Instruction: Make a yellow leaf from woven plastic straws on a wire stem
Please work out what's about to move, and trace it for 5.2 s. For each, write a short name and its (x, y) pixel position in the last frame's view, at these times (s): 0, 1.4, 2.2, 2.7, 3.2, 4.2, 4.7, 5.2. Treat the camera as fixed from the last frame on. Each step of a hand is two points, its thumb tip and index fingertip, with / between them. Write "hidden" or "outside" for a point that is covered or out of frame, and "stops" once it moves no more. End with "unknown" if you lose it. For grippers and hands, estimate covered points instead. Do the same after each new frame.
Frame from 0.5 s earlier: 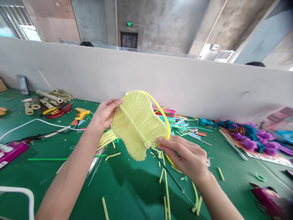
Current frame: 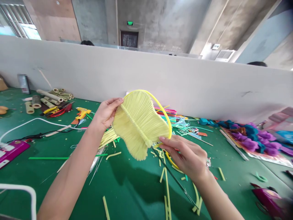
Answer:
yellow woven leaf on wire stem: (138, 125) (142, 119) (148, 132) (145, 152) (145, 151) (147, 151) stops
bright yellow flexible straw: (156, 100) (159, 99) (173, 145) (184, 181) stops
left hand: (124, 100)/(122, 100) (127, 101)/(125, 101) (145, 129)/(143, 131) (153, 141)/(152, 134) (158, 140)/(153, 139) (159, 140)/(152, 141) (160, 141)/(154, 141) (160, 142)/(155, 142)
right hand: (164, 145)/(160, 140) (165, 133)/(180, 117) (172, 126)/(172, 124) (157, 135)/(159, 137) (164, 138)/(161, 134) (164, 139)/(161, 140) (165, 141)/(162, 140) (167, 142)/(164, 141)

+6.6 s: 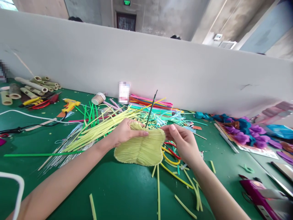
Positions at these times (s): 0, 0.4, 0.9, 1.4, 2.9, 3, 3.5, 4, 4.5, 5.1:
yellow woven leaf on wire stem: (141, 146) (140, 147) (139, 146) (139, 147) (137, 152) (136, 152) (140, 147) (144, 151) (146, 155) (145, 154)
left hand: (151, 134)/(145, 133) (150, 133)/(145, 132) (150, 133)/(145, 131) (149, 133)/(145, 132) (148, 129)/(144, 128) (148, 129)/(143, 128) (144, 122)/(139, 121) (149, 133)/(144, 130) (151, 139)/(145, 135) (150, 135)/(147, 133)
right hand: (167, 127)/(159, 130) (168, 127)/(159, 128) (159, 130)/(158, 132) (158, 128)/(156, 129) (161, 131)/(159, 134) (162, 132)/(157, 134) (160, 130)/(154, 131) (158, 128)/(154, 130) (155, 128)/(152, 131) (151, 136)/(152, 137)

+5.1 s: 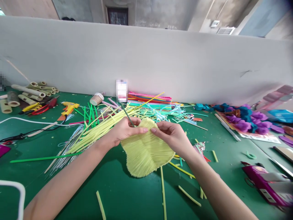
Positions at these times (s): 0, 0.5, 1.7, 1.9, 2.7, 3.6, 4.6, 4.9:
yellow woven leaf on wire stem: (146, 149) (145, 147) (150, 123) (144, 129) (134, 121) (136, 125) (136, 126) (136, 128)
left hand: (150, 130)/(147, 128) (150, 131)/(146, 130) (121, 102)/(135, 111) (127, 114)/(135, 118) (127, 131)/(126, 120) (129, 134)/(129, 126) (128, 134)/(129, 125) (133, 140)/(134, 131)
right hand: (151, 131)/(152, 132) (150, 130)/(150, 131) (164, 121)/(163, 120) (158, 135)/(151, 137) (156, 141)/(153, 143) (157, 142)/(155, 146) (152, 144)/(149, 152) (152, 145)/(149, 154)

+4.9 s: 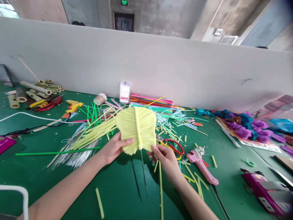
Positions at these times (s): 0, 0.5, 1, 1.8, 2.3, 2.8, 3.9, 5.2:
yellow woven leaf on wire stem: (137, 129) (136, 128) (136, 129) (136, 129) (138, 130) (121, 123) (121, 135) (121, 131)
left hand: (134, 139)/(136, 132) (137, 142)/(138, 133) (138, 143)/(140, 135) (138, 143)/(139, 134) (143, 144)/(143, 136) (136, 138)/(133, 130) (143, 149)/(143, 146) unknown
right hand: (152, 145)/(149, 154) (154, 143)/(153, 149) (155, 143)/(154, 149) (155, 143)/(154, 149) (159, 142)/(158, 150) (151, 150)/(147, 152) (152, 146)/(150, 147) (149, 148)/(148, 145)

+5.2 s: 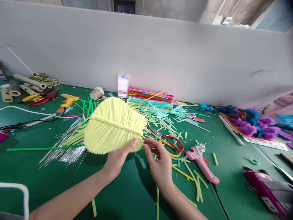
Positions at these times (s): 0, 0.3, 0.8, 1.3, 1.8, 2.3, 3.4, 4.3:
yellow woven leaf on wire stem: (115, 126) (118, 128) (119, 125) (121, 120) (130, 127) (113, 120) (110, 124) (132, 124)
right hand: (145, 145)/(144, 142) (144, 147)/(144, 142) (142, 150)/(142, 144) (154, 145)/(154, 139) (147, 146)/(145, 142) (140, 144)/(137, 144) (138, 142)/(135, 143) (158, 136)/(155, 140)

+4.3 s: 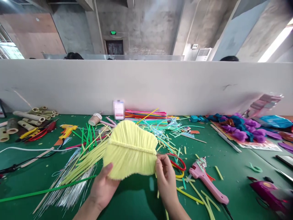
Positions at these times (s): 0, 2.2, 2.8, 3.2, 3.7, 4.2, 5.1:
yellow woven leaf on wire stem: (131, 150) (142, 164) (136, 167) (131, 162) (131, 162) (132, 162) (131, 160)
right hand: (157, 159)/(155, 163) (160, 149)/(155, 147) (161, 150)/(156, 151) (158, 151)/(157, 155) (157, 152)/(156, 156) (157, 153)/(158, 159) (157, 153)/(156, 158)

